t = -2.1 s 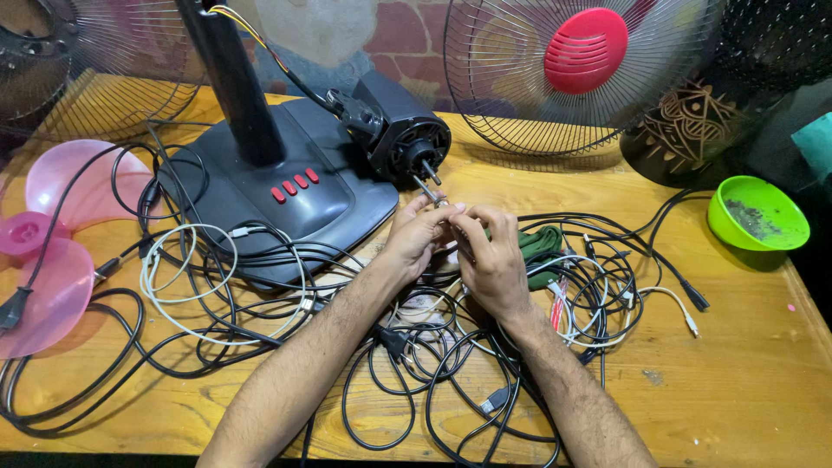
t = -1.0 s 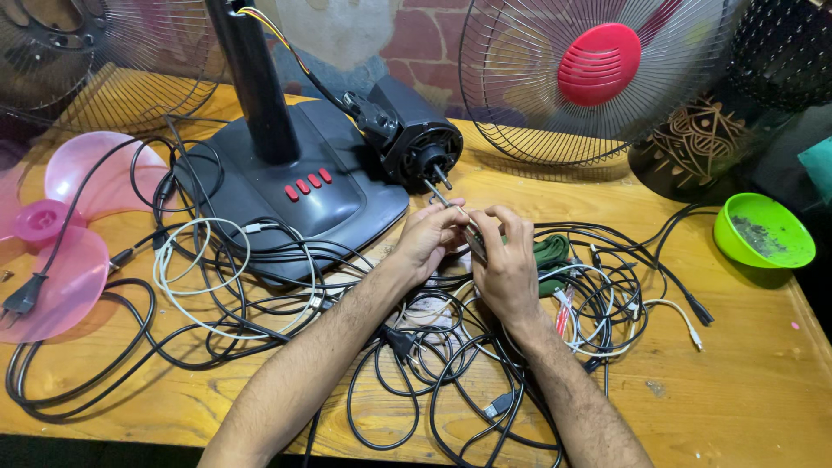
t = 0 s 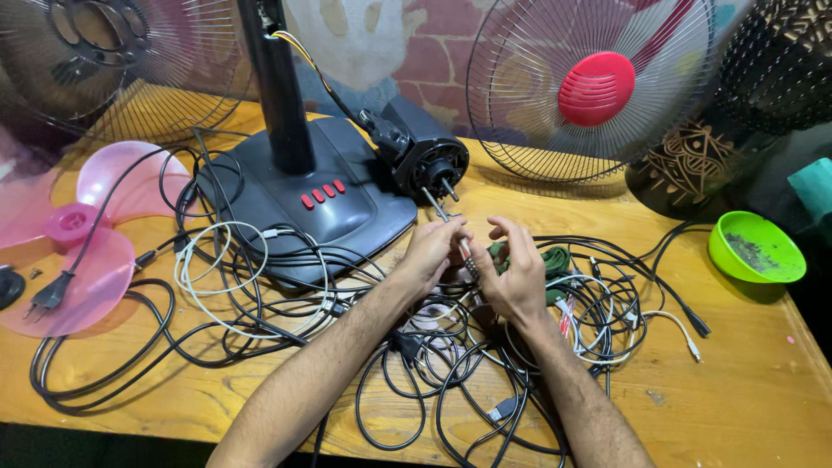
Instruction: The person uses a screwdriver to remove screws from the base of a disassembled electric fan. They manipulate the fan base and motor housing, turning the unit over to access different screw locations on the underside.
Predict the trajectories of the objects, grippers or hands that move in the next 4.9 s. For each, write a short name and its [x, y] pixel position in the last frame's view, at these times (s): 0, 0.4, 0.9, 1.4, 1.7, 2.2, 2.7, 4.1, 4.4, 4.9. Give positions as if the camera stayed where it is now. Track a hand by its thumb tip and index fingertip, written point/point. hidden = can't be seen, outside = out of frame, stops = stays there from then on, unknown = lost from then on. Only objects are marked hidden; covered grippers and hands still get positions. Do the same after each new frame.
screwdriver with flag-patterned handle: [459, 242] [411, 251] [388, 248] [390, 248] [389, 248] [390, 249] [388, 253] [2, 330] outside outside
small metal screw: hidden hidden hidden hidden hidden hidden [415, 222] [59, 265] [1, 284] hidden
left hand: [462, 218]/[468, 230] [417, 222]/[430, 215] [396, 220]/[404, 215] [397, 221]/[405, 216] [397, 221]/[405, 218] [398, 222]/[406, 218] [401, 224]/[408, 221] [4, 279]/[23, 278] outside outside
right hand: [472, 247]/[492, 220] [473, 248]/[477, 245] [429, 207]/[431, 217] [426, 195]/[428, 206] [427, 196]/[428, 202] [432, 202]/[428, 208] [425, 223]/[418, 226] [59, 268]/[68, 256] [13, 285]/[7, 274] outside

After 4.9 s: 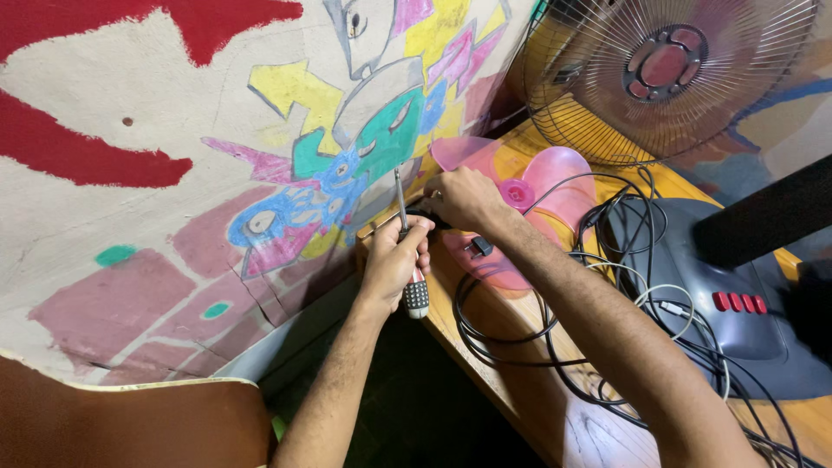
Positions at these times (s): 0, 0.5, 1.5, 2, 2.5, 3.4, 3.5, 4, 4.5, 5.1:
screwdriver with flag-patterned handle: [411, 259] [413, 258] [410, 263] [448, 271] [561, 300] outside outside [787, 422] outside outside
left hand: [426, 224]/[430, 229] [426, 224]/[430, 229] [421, 227]/[425, 232] [450, 233]/[466, 243] [564, 253]/[590, 258] [792, 450]/[790, 405] [747, 448]/[742, 401] [700, 437]/[680, 403] [715, 433]/[673, 406] [723, 308]/[700, 298]
right hand: [429, 204]/[430, 196] [426, 206]/[426, 198] [436, 209]/[442, 206] [479, 234]/[480, 233] [613, 292]/[604, 283] [829, 448]/[812, 432] [820, 447]/[819, 439] [775, 431]/[776, 425] [806, 395]/[813, 389] [814, 316]/outside

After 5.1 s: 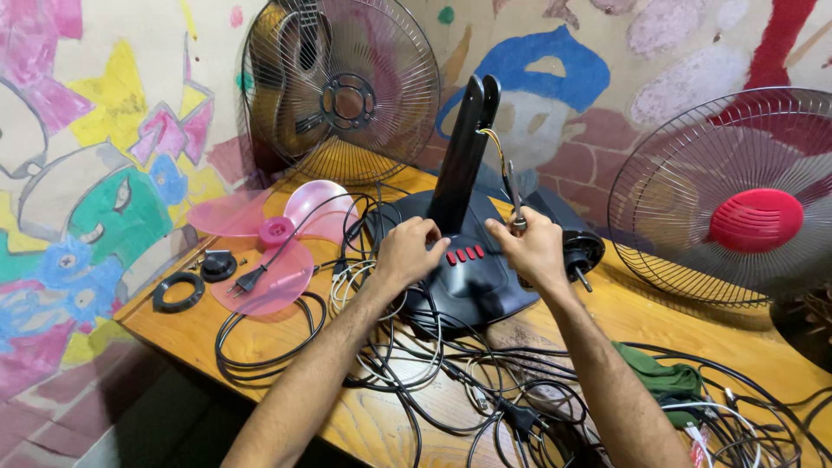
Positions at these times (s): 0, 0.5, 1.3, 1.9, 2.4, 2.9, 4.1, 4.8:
screwdriver with flag-patterned handle: [519, 222] [475, 208] [475, 202] [493, 183] [496, 173] [498, 173] [493, 175] [503, 187]
black fan base with stand: [455, 255] [446, 251] [451, 252] [454, 245] [448, 240] [438, 232] [448, 218] [450, 216]
left hand: [447, 240]/[435, 241] [431, 243]/[422, 245] [420, 235]/[413, 239] [407, 214]/[385, 208] [395, 206]/[368, 195] [409, 226]/[358, 179] [451, 243]/[412, 186] [501, 257]/[491, 210]
right hand: [488, 221]/[510, 231] [451, 199]/[484, 175] [450, 192]/[485, 177] [464, 174]/[490, 172] [469, 165]/[487, 175] [471, 155]/[483, 174] [475, 157]/[469, 182] [481, 173]/[476, 190]

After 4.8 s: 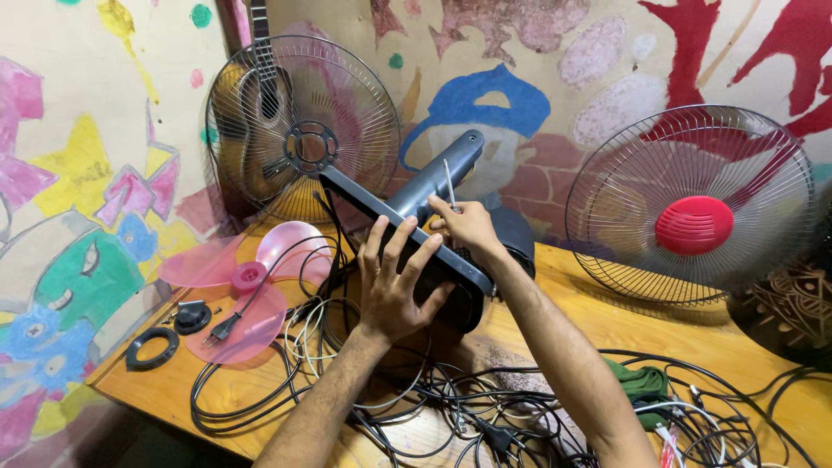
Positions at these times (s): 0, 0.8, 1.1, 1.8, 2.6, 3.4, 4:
screwdriver with flag-patterned handle: [456, 211] [517, 248] [520, 248] [529, 259] [539, 264] [584, 277] [529, 279]
black fan motor housing: [507, 241] [495, 243] [495, 248] [498, 251] [506, 259] [516, 273] [499, 275]
left hand: [453, 281]/[435, 237] [467, 279]/[440, 225] [465, 282]/[440, 225] [475, 291]/[451, 226] [473, 292]/[458, 240] [466, 293]/[461, 236] [460, 291]/[459, 231]
right hand: [432, 199]/[432, 216] [492, 252]/[506, 233] [495, 257]/[509, 233] [499, 265]/[511, 226] [516, 267]/[527, 235] [559, 275]/[560, 260] [495, 284]/[527, 241]

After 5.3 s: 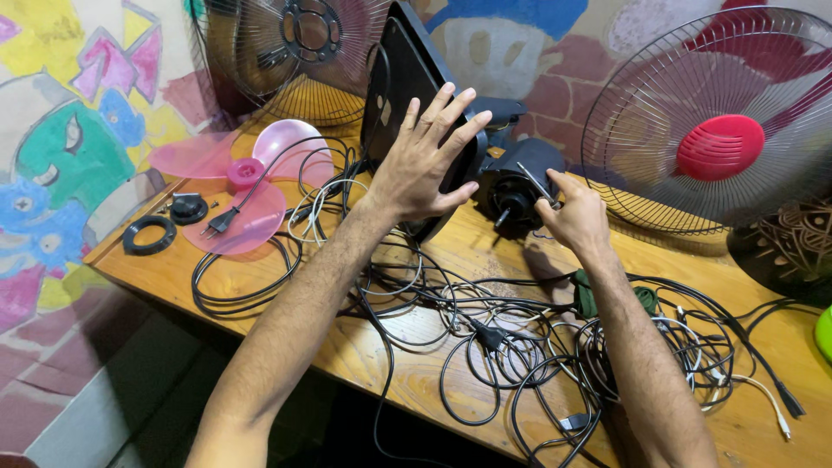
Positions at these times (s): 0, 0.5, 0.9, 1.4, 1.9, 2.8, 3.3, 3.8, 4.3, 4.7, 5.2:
screwdriver with flag-patterned handle: [555, 204] [555, 204] [555, 203] [554, 205] [553, 206] [550, 210] [551, 210] [551, 210] [567, 194] [521, 178] [409, 116]
left hand: [475, 189]/[486, 115] [477, 185]/[483, 115] [479, 187]/[488, 117] [480, 188]/[492, 119] [487, 193]/[509, 124] [474, 203]/[482, 132] [421, 207]/[417, 170] [413, 214]/[408, 187] [422, 223]/[417, 202] [460, 238]/[451, 187] [388, 139]/[384, 128]
right hand: [541, 201]/[552, 170] [541, 199]/[551, 168] [541, 200]/[552, 168] [539, 201]/[549, 169] [539, 202]/[548, 167] [535, 205]/[549, 170] [535, 204]/[551, 169] [536, 201]/[552, 169] [556, 166]/[552, 164] [537, 134]/[529, 131] [456, 70]/[447, 74]

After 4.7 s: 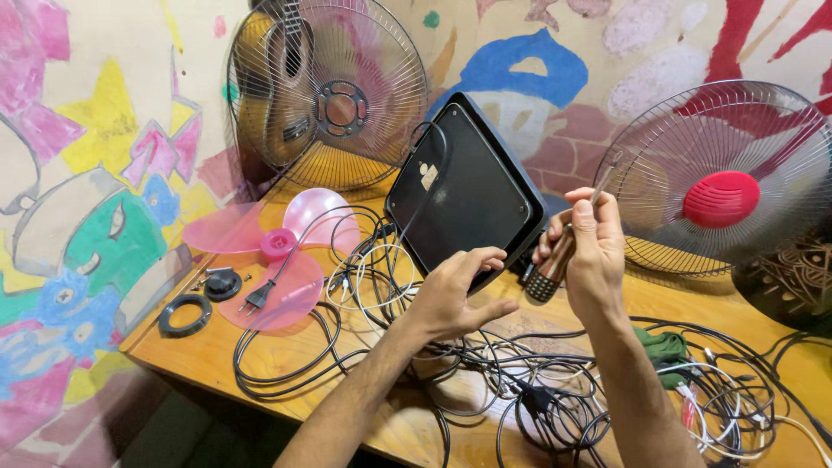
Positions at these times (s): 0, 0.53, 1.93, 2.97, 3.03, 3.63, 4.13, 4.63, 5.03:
screwdriver with flag-patterned handle: [567, 243] [451, 188] [406, 135] [410, 125] [410, 124] [407, 134] [409, 111] stops
black fan base with stand: [464, 195] [464, 195] [476, 210] stops
left hand: [514, 303]/[498, 253] [433, 210]/[426, 199] [401, 147]/[389, 134] [400, 142]/[396, 118] [402, 141]/[395, 118] [404, 134]/[382, 150] [409, 124]/[391, 107] [412, 123]/[387, 113] [420, 112]/[387, 114]
right hand: [580, 204]/[570, 200] [494, 147]/[483, 149] [470, 123]/[464, 117] stops

